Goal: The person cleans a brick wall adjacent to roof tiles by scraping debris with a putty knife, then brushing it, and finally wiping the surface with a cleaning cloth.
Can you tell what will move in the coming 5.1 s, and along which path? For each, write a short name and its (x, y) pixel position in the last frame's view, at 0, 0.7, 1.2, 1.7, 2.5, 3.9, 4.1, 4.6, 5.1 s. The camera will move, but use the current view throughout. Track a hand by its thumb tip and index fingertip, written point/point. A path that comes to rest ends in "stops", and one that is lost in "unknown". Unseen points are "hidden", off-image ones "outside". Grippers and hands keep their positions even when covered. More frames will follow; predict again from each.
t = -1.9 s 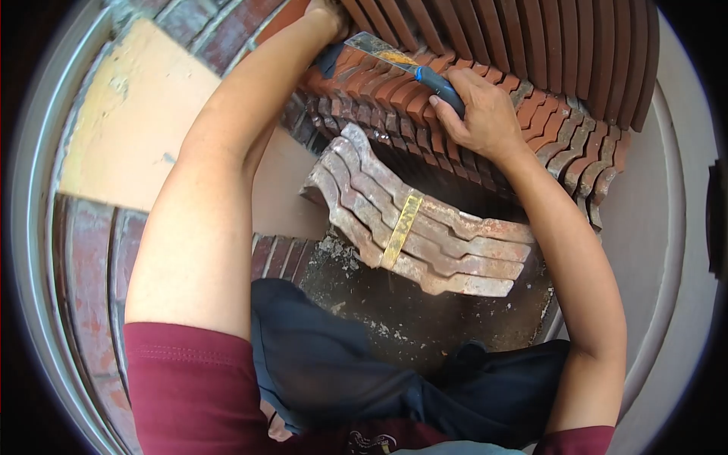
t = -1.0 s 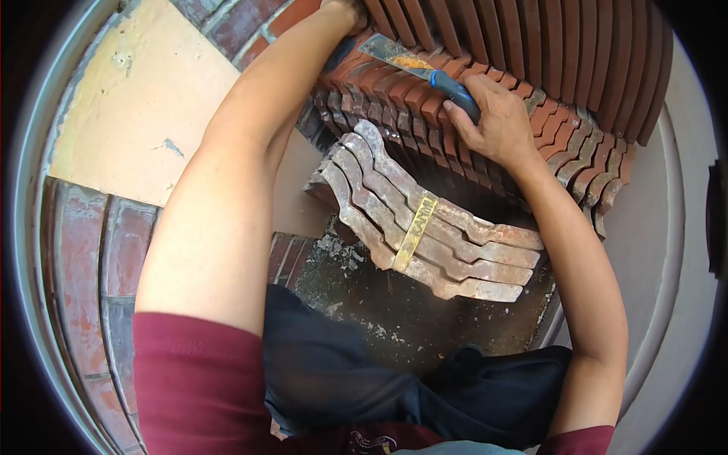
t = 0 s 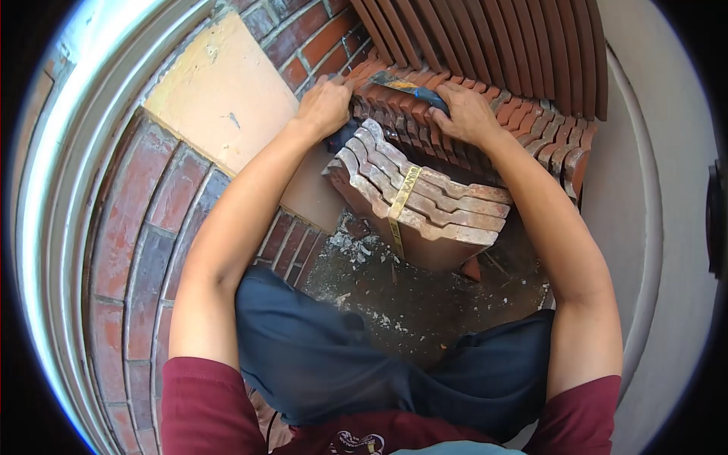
putty knife with blue and black handle: (409, 89) (394, 77) (389, 61) (353, 22) (428, 34) (439, 57) (442, 104) (425, 141) (425, 132)
dark blue-grey cloth: (341, 133) (358, 77) (356, 74) (344, 57) (366, 94) (372, 93) (376, 92) stops
left hand: (339, 96)/(347, 83) (368, 88)/(365, 79) (373, 84)/(367, 73) (350, 66)/(349, 48) (371, 69)/(361, 65) (374, 79)/(370, 69) (376, 74)/(370, 66) stops
right hand: (436, 110)/(439, 96) (416, 96)/(408, 75) (410, 69)/(409, 53) (367, 37)/(380, 22) (442, 59)/(442, 54) (456, 74)/(455, 63) (476, 118)/(468, 96) (460, 141)/(452, 135) (456, 130)/(455, 123)

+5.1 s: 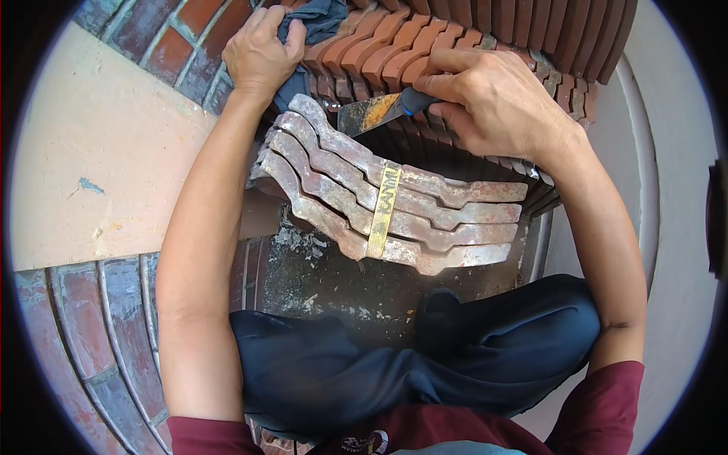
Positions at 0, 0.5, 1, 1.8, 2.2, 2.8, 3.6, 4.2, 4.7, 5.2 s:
putty knife with blue and black handle: (395, 106) (392, 105) (410, 104) (395, 108) (397, 111) (435, 102) (436, 108) (398, 106) (386, 103) (391, 108)
dark blue-grey cloth: (303, 43) (304, 45) (305, 47) (301, 53) (303, 47) (298, 57) (282, 108) (285, 99) (280, 101) (278, 104)
right hand: (446, 103)/(443, 91) (438, 103)/(438, 96) (461, 97)/(456, 90) (441, 105)/(445, 98) (443, 113)/(443, 104) (486, 104)/(479, 90) (490, 114)/(484, 107) (431, 112)/(434, 116) (417, 116)/(418, 118) (417, 114)/(425, 121)

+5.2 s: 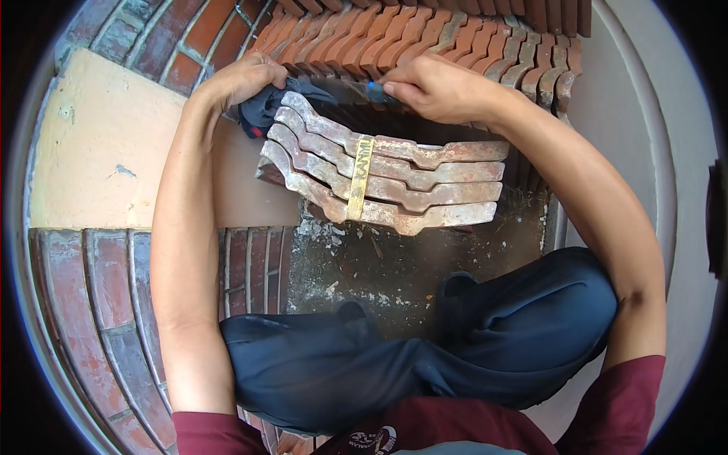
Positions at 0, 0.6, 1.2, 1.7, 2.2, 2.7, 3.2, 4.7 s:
putty knife with blue and black handle: (364, 90) (372, 76) (365, 75) (364, 87) (360, 85) (362, 73) (358, 93) (395, 12)
dark blue-grey cloth: (275, 102) (275, 102) (275, 99) (271, 107) (274, 106) (286, 92) (284, 100) (276, 47)
left hand: (281, 78)/(272, 87) (282, 82)/(274, 93) (271, 89)/(289, 89) (273, 92)/(293, 88) (275, 94)/(301, 87) (290, 85)/(304, 76) (284, 91)/(295, 83) (299, 23)/(291, 18)
right hand: (386, 91)/(400, 98) (405, 79)/(414, 83) (394, 76)/(408, 86) (393, 85)/(405, 92) (388, 85)/(399, 96) (396, 71)/(408, 88) (388, 97)/(397, 95) (426, 28)/(419, 28)

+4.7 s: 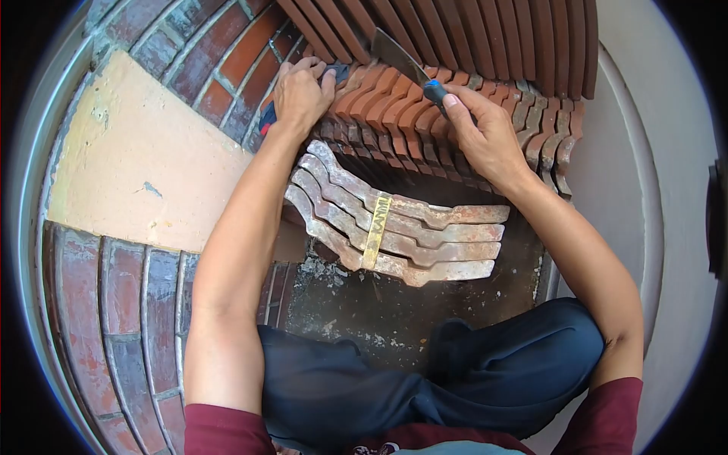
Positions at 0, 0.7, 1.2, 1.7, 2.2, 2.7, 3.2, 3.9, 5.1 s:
putty knife with blue and black handle: (422, 78) (363, 82) (292, 54) (295, 56) (294, 56) (292, 49) stops
dark blue-grey cloth: (305, 91) (297, 84) (292, 84) (262, 134) (263, 134) (263, 135) (261, 136) (263, 136) hidden
left hand: (330, 71)/(322, 64) (313, 89)/(308, 76) (302, 88)/(282, 64) (313, 92)/(300, 59) (316, 95)/(287, 61) (311, 89)/(289, 58) stops
right hand: (448, 98)/(440, 95) (392, 111)/(386, 82) (302, 70)/(307, 62) (296, 91)/(314, 71) (283, 78)/(297, 85) (292, 67)/(300, 89) (297, 61)/(304, 83) (307, 67)/(312, 78) (301, 63)/(304, 74)

